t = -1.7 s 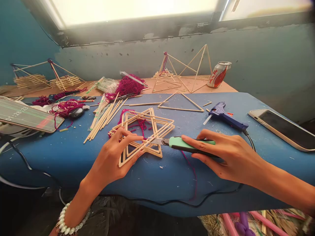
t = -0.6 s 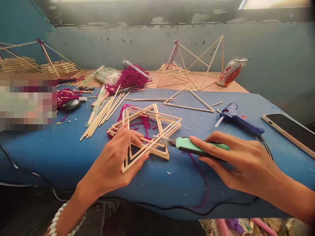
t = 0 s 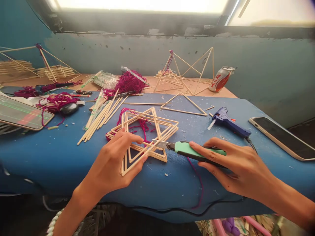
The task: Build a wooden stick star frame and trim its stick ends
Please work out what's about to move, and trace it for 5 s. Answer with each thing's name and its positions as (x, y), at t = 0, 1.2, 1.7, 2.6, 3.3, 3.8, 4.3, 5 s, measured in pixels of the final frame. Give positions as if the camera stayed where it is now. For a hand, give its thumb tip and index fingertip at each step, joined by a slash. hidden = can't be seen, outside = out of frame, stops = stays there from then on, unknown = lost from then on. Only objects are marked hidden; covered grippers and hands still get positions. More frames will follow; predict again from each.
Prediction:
wooden stick star frame with magenta yarn: (142, 134) (142, 135) (144, 142) (142, 153) (144, 146) (151, 148) (152, 145) (145, 137)
mint green and black utility knife: (194, 151) (227, 157) (234, 155) (234, 155) (214, 162) (211, 157) (208, 155) (201, 142)
left hand: (141, 156)/(143, 145) (133, 153)/(145, 152) (137, 156)/(139, 157) (106, 164)/(126, 167) (163, 189)/(162, 168) (169, 195)/(158, 169) (168, 191)/(152, 171) (166, 179)/(149, 165)
right hand: (203, 159)/(191, 146) (232, 163)/(221, 143) (178, 155)/(165, 146) (222, 149)/(213, 138) (222, 174)/(210, 154) (208, 171)/(195, 150) (201, 165)/(190, 145) (190, 149)/(183, 132)

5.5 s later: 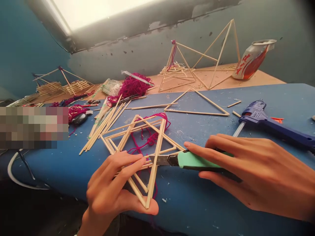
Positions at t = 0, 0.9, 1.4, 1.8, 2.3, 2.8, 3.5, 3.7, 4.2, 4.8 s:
mint green and black utility knife: (199, 161) (190, 165) (183, 164) (185, 167) (187, 173) (189, 170) (196, 174) (194, 173) (191, 170) (189, 166)
left hand: (160, 210)/(144, 164) (159, 183)/(149, 167) (161, 179)/(157, 166) (161, 177)/(156, 166) (157, 177)/(154, 169) (160, 178)/(154, 169) (156, 178)/(155, 171) (154, 177)/(157, 169) (149, 175)/(158, 169) (159, 177)/(152, 168)
right hand: (203, 169)/(186, 146) (203, 171)/(190, 145) (200, 179)/(187, 147) (200, 182)/(187, 149) (200, 189)/(190, 155) (200, 186)/(188, 154) (207, 188)/(194, 156) (205, 187)/(192, 154) (201, 184)/(189, 152) (197, 178)/(190, 148)

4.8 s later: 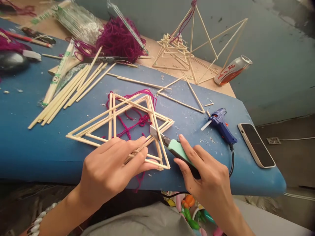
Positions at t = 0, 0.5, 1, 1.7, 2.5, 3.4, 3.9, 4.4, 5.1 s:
wooden stick star frame with magenta yarn: (129, 130) (129, 129) (127, 129) (135, 138) (150, 133) (151, 133) (145, 140) (150, 144) (152, 140)
mint green and black utility knife: (178, 152) (183, 155) (175, 147) (214, 141) (219, 145) (219, 145) (219, 145) (226, 175) (219, 181)
left hand: (153, 160)/(148, 153) (154, 161)/(149, 153) (152, 160)/(149, 152) (143, 171)/(141, 172) (157, 155)/(160, 151) (152, 157)/(159, 156) (132, 165)/(143, 163) (147, 156)/(148, 159) (146, 155)/(148, 157)
right hand: (178, 158)/(180, 137) (181, 160)/(182, 140) (176, 151)/(177, 131) (205, 147)/(211, 127) (173, 152)/(169, 149) (171, 158)/(170, 157) unknown

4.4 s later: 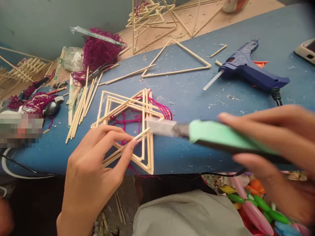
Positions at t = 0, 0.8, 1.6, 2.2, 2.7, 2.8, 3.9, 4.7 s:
wooden stick star frame with magenta yarn: (130, 130) (132, 126) (129, 128) (126, 131) (125, 130) (123, 129) stops
mint green and black utility knife: (221, 139) (210, 150) (203, 152) (192, 155) (186, 146) (183, 143) (198, 143) (187, 141)
right hand: (234, 150)/(222, 116) (210, 159)/(199, 135) (207, 158)/(194, 137) (211, 160)/(194, 139) (200, 150)/(184, 131) (197, 149)/(183, 130) (213, 152)/(197, 129) (202, 150)/(190, 129)

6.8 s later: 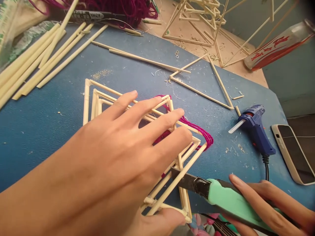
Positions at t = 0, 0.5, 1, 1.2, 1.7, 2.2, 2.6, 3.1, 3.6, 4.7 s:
wooden stick star frame with magenta yarn: hidden hidden hidden (144, 158) (157, 173) (146, 165) (146, 159) (165, 158) (143, 172) (153, 160)
mint green and black utility knife: hidden hidden (223, 193) (225, 195) (277, 213) (273, 187) (248, 164) (278, 175) stops

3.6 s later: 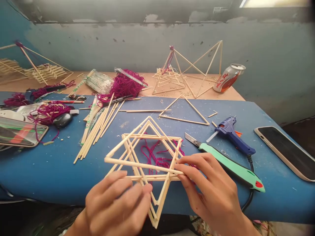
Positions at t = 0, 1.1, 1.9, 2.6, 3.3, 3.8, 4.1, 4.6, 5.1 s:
wooden stick star frame with magenta yarn: (148, 164) (155, 163) (152, 165) (142, 169) (141, 166) (145, 163) (148, 161) (150, 165) (146, 161)
mint green and black utility knife: (226, 164) (226, 164) (226, 164) (226, 164) (226, 164) (239, 174) (231, 181) (231, 197) (226, 179)
left hand: (140, 189)/(152, 197) (155, 177)/(151, 156) (151, 179)/(144, 170) (160, 177)/(164, 159) (150, 183)/(162, 158) unknown
right hand: (182, 170)/(175, 170) (196, 165)/(188, 157) (196, 166)/(188, 158) (186, 173)/(177, 162) (226, 170)/(225, 155) (231, 178)/(240, 169) (230, 188)/(227, 180) (239, 190)/(207, 183) (208, 185)/(191, 162)

